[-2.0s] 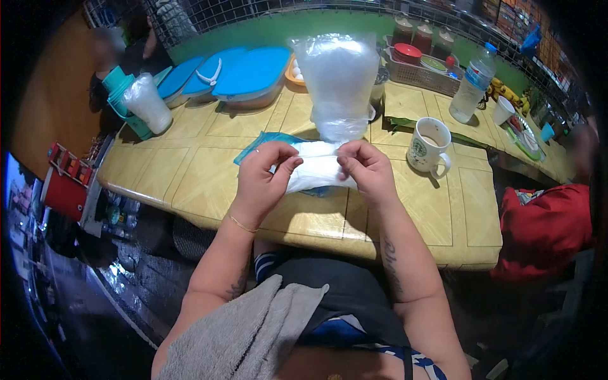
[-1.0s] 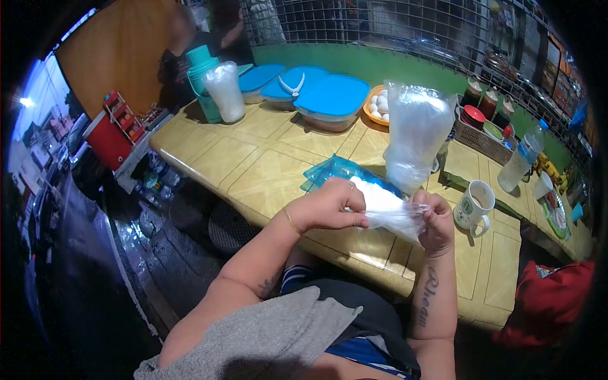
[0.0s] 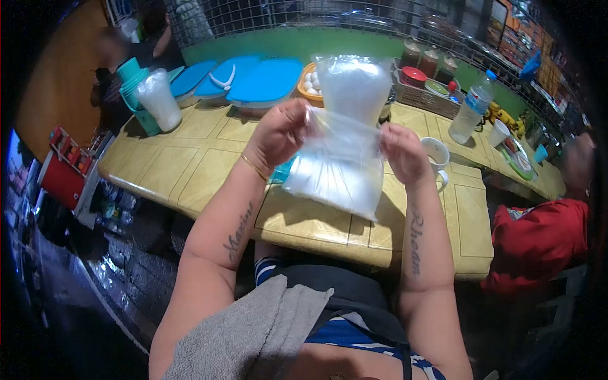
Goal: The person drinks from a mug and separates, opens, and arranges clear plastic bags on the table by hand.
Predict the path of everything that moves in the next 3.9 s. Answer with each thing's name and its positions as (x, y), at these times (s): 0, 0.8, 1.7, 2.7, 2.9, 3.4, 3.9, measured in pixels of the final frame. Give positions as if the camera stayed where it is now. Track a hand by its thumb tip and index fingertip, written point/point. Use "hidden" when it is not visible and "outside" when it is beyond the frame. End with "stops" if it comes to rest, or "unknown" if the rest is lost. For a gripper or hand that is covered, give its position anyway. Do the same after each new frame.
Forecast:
clear plastic bag: (342, 161) (352, 96) stops
left hand: (300, 102)/(308, 114) (331, 98)/(335, 99) (309, 88)/(323, 89) (302, 117)/(302, 118) (329, 139)/(326, 141) (339, 169)/(344, 153) (341, 158)/(341, 154)
right hand: (386, 134)/(381, 139) (376, 108)/(372, 111) (378, 110)/(386, 108) (365, 147)/(380, 153) (356, 172)/(371, 167) (361, 162)/(356, 157) (354, 150)/(361, 147)

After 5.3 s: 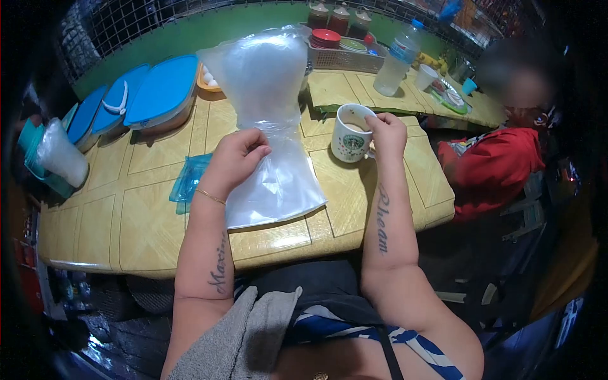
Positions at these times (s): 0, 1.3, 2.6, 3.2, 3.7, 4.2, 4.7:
white Starbucks mug: (353, 134) (374, 290) (364, 132) (348, 138) (354, 134) stops
clear plastic bag: (273, 180) (265, 182) (273, 186) (274, 186) (271, 181) (269, 171) (273, 166)
left hand: (266, 150)/(262, 149) (268, 152)/(264, 150) (268, 152)/(265, 151) (270, 153)/(266, 150) (263, 149)/(260, 147) (266, 137)/(261, 142) (253, 166)/(249, 163)
right hand: (369, 116)/(371, 119) (457, 234)/(471, 204) (384, 108)/(383, 111) (370, 114)/(369, 123) (275, 151)/(278, 132) (283, 135)/(284, 134) (301, 119)/(299, 121)

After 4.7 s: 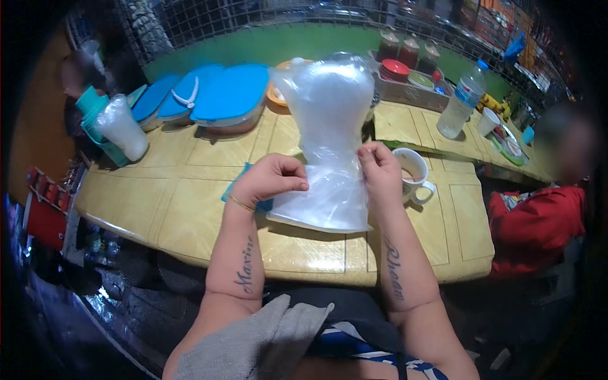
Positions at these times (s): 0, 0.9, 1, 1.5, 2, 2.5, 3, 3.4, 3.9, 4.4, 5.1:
clear plastic bag: (325, 192) (320, 192) (319, 193) (317, 192) (310, 199) (314, 189) (324, 189) (320, 195) (321, 192) (316, 196) (314, 201)
left hand: (306, 188)/(303, 185) (307, 157)/(309, 158) (305, 152)/(307, 155) (282, 139)/(291, 143) (272, 133)/(285, 141) (279, 132)/(287, 139) (289, 136)/(296, 143) (294, 139)/(301, 147) (312, 164)/(314, 169) (304, 156)/(307, 166) (307, 154)/(307, 162)
right hand: (360, 152)/(357, 154) (362, 155)/(357, 157) (357, 157)/(354, 159) (342, 163)/(343, 169) (331, 182)/(332, 177) (343, 170)/(344, 167) (342, 164)/(342, 165) (340, 163)/(340, 163) (358, 156)/(356, 153) (348, 161)/(347, 160) (342, 165)/(344, 164)

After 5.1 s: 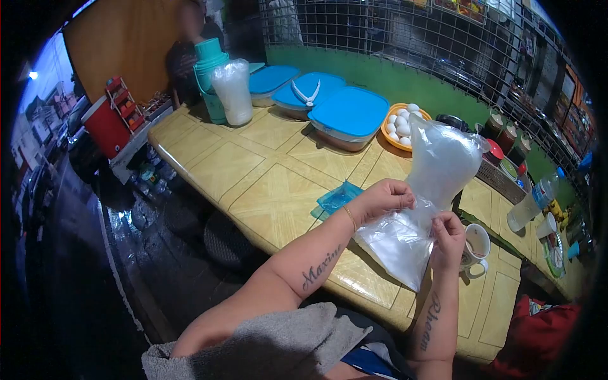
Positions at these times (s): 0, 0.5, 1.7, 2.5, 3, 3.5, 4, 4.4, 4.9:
left hand: (416, 199)/(411, 206) (416, 209)/(410, 213) (414, 216)/(413, 218) (412, 214)/(410, 216) (411, 213)/(410, 216) (417, 212)/(411, 215) (419, 210)/(412, 214) (412, 189)/(407, 197) (409, 186)/(407, 195)

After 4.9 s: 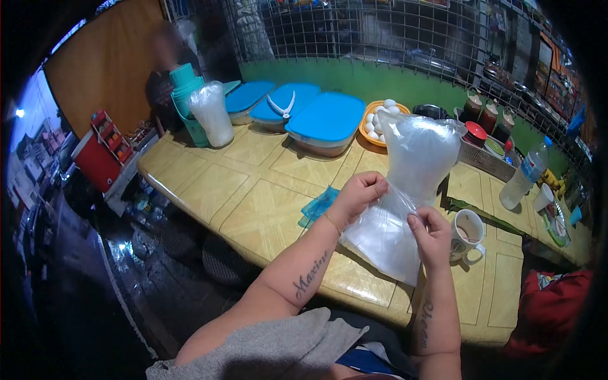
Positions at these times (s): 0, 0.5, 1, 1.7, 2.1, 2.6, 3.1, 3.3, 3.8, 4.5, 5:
clear plastic bag: (388, 231) (387, 231) (392, 232) (391, 235) (396, 220) (416, 132) (425, 151) (421, 149) (422, 156) (416, 162) (416, 152)
left hand: (388, 183)/(387, 192) (388, 183)/(385, 192) (390, 186)/(390, 195) (391, 189)/(391, 197) (381, 174)/(384, 178) (379, 98)/(387, 90) (384, 128)/(390, 124) (382, 152)/(390, 148) (389, 169)/(396, 156) (419, 172)/(404, 144) (381, 183)/(378, 175)
right hand: (410, 220)/(412, 220) (404, 221)/(407, 222) (441, 215)/(433, 215) (430, 206)/(428, 210) (441, 193)/(443, 188) (482, 123)/(479, 105) (474, 176)/(463, 167) (465, 190)/(454, 182) (429, 191)/(433, 176) (414, 192)/(421, 187) (427, 198)/(437, 191)

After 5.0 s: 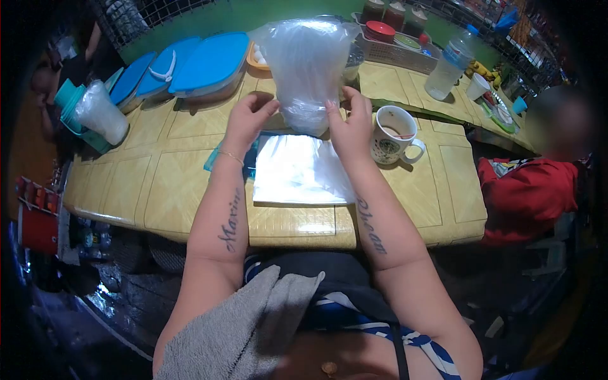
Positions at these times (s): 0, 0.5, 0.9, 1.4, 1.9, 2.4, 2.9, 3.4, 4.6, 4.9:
clear plastic bag: hidden (304, 179) (304, 166) (312, 162) (308, 157) (305, 141) (293, 142) (289, 132) (302, 65) (308, 72)
flat stack of clear plastic bags: (302, 170) (302, 170) (303, 174) (307, 169) (301, 165) (305, 155) (298, 158) (300, 152) (304, 174) (304, 174)
left hand: (277, 104)/(273, 98) (300, 145)/(306, 127) (294, 125)/(291, 125) (306, 123)/(298, 121) (300, 131)/(297, 120) (300, 123)/(298, 115) (261, 99)/(263, 100) (238, 95)/(247, 99) (272, 84)/(276, 74) (262, 89)/(266, 84)
right hand: (333, 103)/(344, 93) (311, 129)/(312, 127) (309, 144)/(314, 127) (311, 124)/(314, 119) (317, 113)/(323, 111) (317, 111)/(319, 110) (317, 121)/(324, 103) (331, 127)/(327, 132) (348, 83)/(355, 65) (339, 99)/(347, 85)

